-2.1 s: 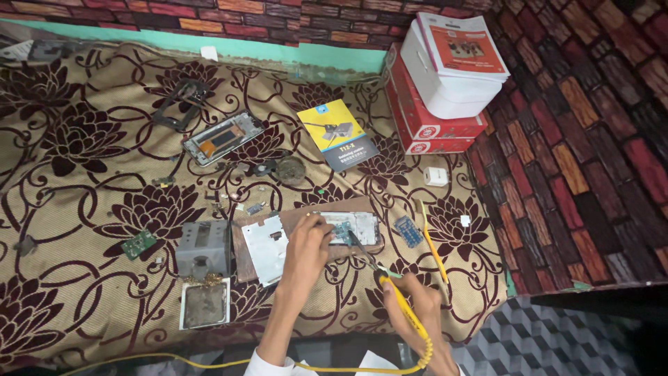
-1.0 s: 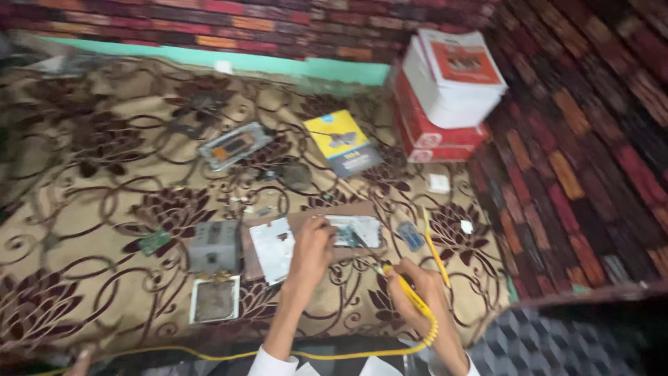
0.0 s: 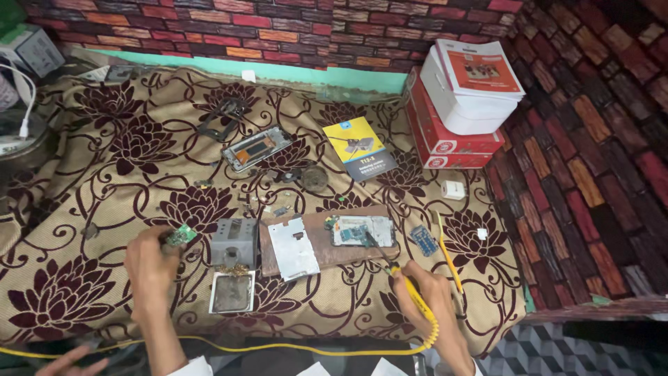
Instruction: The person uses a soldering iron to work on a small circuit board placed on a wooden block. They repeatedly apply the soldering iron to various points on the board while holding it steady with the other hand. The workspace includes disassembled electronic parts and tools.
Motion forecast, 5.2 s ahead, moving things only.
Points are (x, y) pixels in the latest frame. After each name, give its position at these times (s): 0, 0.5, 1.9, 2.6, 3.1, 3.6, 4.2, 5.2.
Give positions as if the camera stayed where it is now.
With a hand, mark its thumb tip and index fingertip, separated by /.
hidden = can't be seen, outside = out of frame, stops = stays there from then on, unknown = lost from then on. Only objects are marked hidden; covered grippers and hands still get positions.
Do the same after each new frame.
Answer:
yellow soldering iron: (402, 279) (401, 280) (398, 278) (411, 266) (412, 274) (415, 278) (400, 278) (408, 277)
left hand: (176, 246)/(169, 229) (76, 299)/(61, 293) (339, 245)/(341, 229) (343, 239)/(345, 224) (339, 241)/(345, 227) (348, 239)/(345, 230) (341, 242)/(333, 232) (340, 262)/(343, 251)
right hand: (398, 276)/(402, 280) (395, 278)/(400, 284) (393, 275)/(401, 285) (408, 259)/(411, 271) (407, 268)/(410, 277) (413, 273)/(413, 278) (398, 275)/(399, 279) (405, 274)/(406, 278)

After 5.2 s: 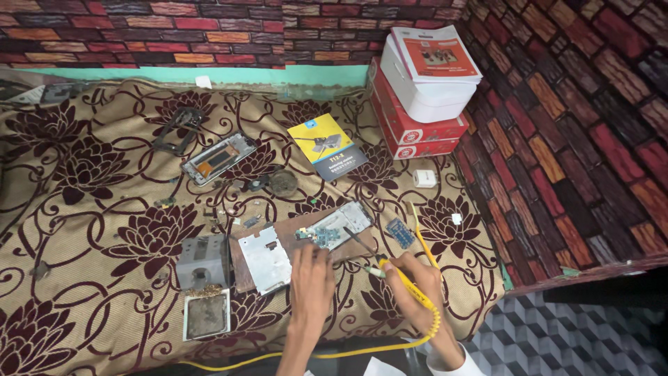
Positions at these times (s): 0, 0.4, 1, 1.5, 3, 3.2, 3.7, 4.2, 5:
yellow soldering iron: (391, 269) (397, 269) (399, 268) (398, 268) (422, 256) (424, 254) (439, 249) (413, 251) (392, 251)
small green and white tube: (375, 272) (375, 272) (375, 272) (375, 272) (397, 280) (398, 283) (321, 251) (316, 253) hidden
left hand: (323, 263)/(325, 251) (329, 271)/(330, 249) (324, 259)/(324, 242) (331, 262)/(331, 247) (377, 299)/(389, 270) (383, 293)/(391, 274) (323, 266)/(333, 256) (309, 247)/(317, 259) (336, 257)/(332, 263)
right hand: (388, 268)/(389, 271) (393, 266)/(395, 269) (396, 265)/(396, 268) (396, 265)/(396, 269) (421, 253)/(419, 257) (424, 252)/(422, 256) (441, 247)/(438, 250) (411, 248)/(409, 253) (388, 248)/(394, 258)

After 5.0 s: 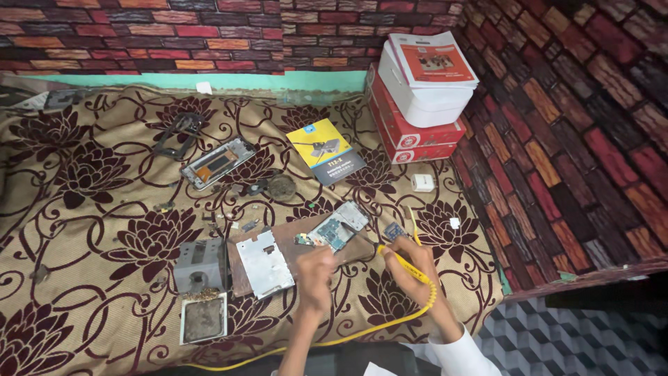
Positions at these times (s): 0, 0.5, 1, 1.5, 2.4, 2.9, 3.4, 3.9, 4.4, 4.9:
yellow soldering iron: (390, 255) (396, 255) (392, 260) (383, 269) (384, 269) (386, 271) (386, 271) (384, 276) (400, 263) (395, 271)
opened phone with circuit board: (338, 227) (339, 228) (340, 242) (341, 250) stops
small green and white tube: hidden hidden (333, 276) (299, 275) hidden hidden hidden hidden hidden hidden
left hand: (334, 261)/(331, 267) (324, 279)/(325, 257) (317, 284)/(320, 263) (314, 263)/(316, 280) (310, 274)/(317, 275) (314, 283)/(316, 290) stops
right hand: (386, 252)/(393, 262) (392, 252)/(395, 257) (390, 257)/(392, 264) (380, 267)/(387, 274) (380, 266)/(384, 272) (382, 268)/(388, 277) (384, 265)/(387, 278) (380, 273)/(388, 281) (399, 258)/(399, 268) (393, 265)/(396, 276)

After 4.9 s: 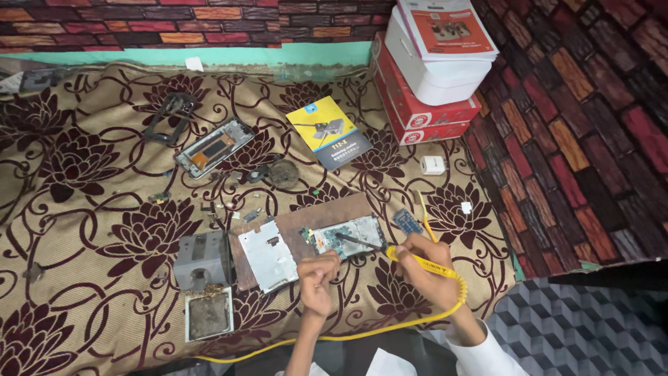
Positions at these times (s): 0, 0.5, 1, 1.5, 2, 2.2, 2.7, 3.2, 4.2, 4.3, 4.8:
yellow soldering iron: (402, 256) (392, 270) (387, 275) (397, 266) (398, 269) (398, 272) (393, 275) (392, 266) (329, 185) stops
left hand: (320, 274)/(319, 278) (320, 274)/(320, 278) (320, 274)/(321, 278) (323, 276)/(322, 278) (325, 276)/(323, 279) (326, 277)/(325, 278) (326, 276)/(327, 278) (326, 279)/(325, 280) (339, 272)/(340, 275) stops
right hand: (400, 250)/(403, 261) (389, 268)/(395, 275) (383, 275)/(390, 280) (396, 263)/(400, 271) (396, 265)/(401, 272) (397, 267)/(400, 274) (390, 274)/(393, 277) (392, 264)/(392, 271) (321, 184)/(330, 183) (321, 185)/(329, 182) (315, 179)/(324, 179)

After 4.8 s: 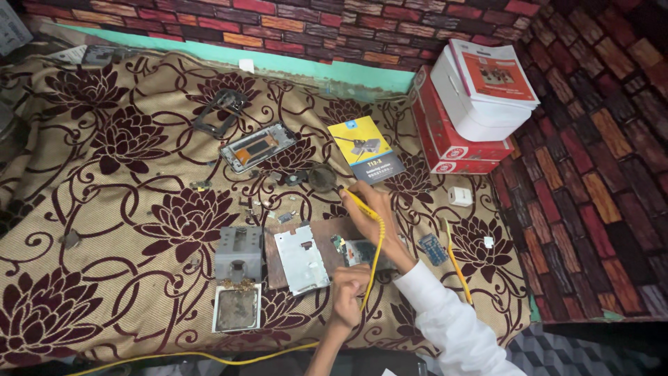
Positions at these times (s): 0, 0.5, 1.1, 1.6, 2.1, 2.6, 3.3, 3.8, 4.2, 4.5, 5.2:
yellow soldering iron: (351, 196) (397, 212) (419, 300) (409, 306) (407, 307) (411, 311) (407, 309) (410, 313) stops
left hand: (356, 285)/(353, 288) (352, 283)/(348, 284) (337, 287)/(335, 291) (337, 290)/(333, 294) stops
right hand: (341, 192)/(348, 193) (395, 207)/(392, 215) (418, 300)/(417, 298) (405, 321)/(403, 299) (404, 316)/(408, 297) (407, 314)/(419, 306) (404, 316)/(411, 305) (408, 314)/(412, 312) (407, 314)/(408, 310) stops

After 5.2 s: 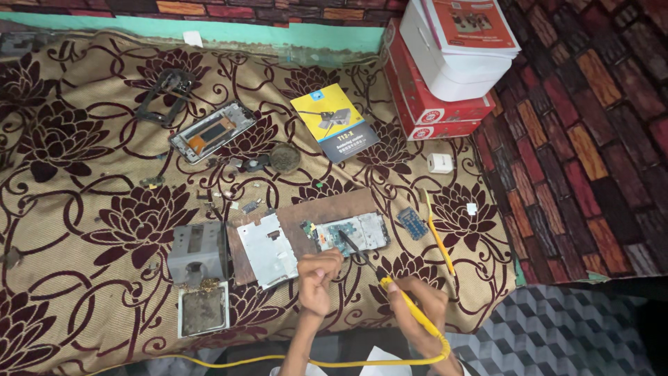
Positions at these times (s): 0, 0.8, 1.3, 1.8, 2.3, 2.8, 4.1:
yellow soldering iron: (394, 289) (393, 278) (390, 283) (402, 257) (403, 274) (398, 268) (400, 257)
right hand: (394, 287)/(394, 287) (393, 278)/(391, 279) (387, 293)/(387, 281) (399, 256)/(404, 266) (403, 274)/(405, 274) (392, 276)/(401, 271) (394, 262)/(402, 264)

